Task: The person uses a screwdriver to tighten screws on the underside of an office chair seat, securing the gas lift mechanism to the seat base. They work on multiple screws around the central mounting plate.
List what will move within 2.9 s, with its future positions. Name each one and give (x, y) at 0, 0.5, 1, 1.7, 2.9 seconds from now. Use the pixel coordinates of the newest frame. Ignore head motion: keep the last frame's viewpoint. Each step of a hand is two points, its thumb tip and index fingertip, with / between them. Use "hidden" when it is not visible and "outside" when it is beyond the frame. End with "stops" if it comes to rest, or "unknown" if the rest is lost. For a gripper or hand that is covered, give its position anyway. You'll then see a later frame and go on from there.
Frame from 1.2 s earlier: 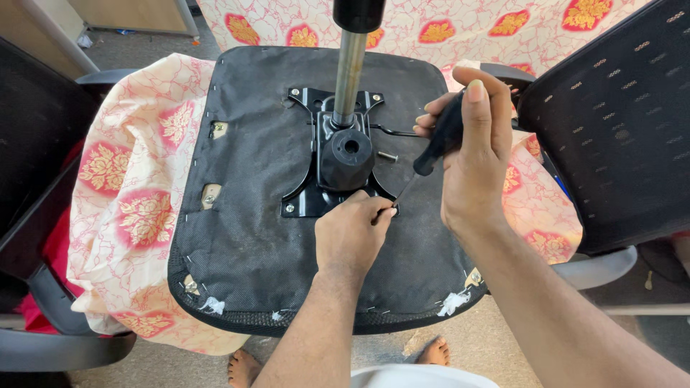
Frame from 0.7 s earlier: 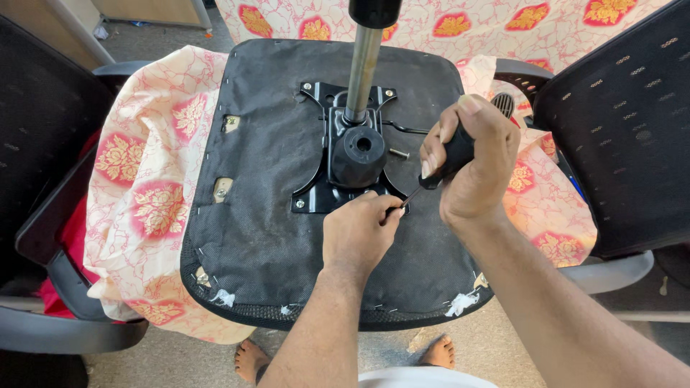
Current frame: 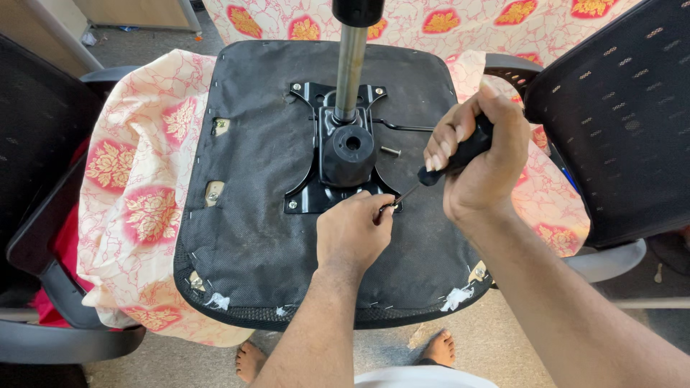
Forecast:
black-handled screwdriver: (445, 165) (423, 157) (419, 152) (433, 141) (388, 217)
left hand: (389, 209)/(392, 201) (392, 206)/(389, 200) (391, 205)/(390, 199) (393, 207)/(391, 201) (298, 212)/(300, 205)
right hand: (495, 89)/(468, 141) (429, 116)/(454, 67) (421, 114)/(438, 88) (427, 103)/(483, 70) (436, 183)/(427, 192)

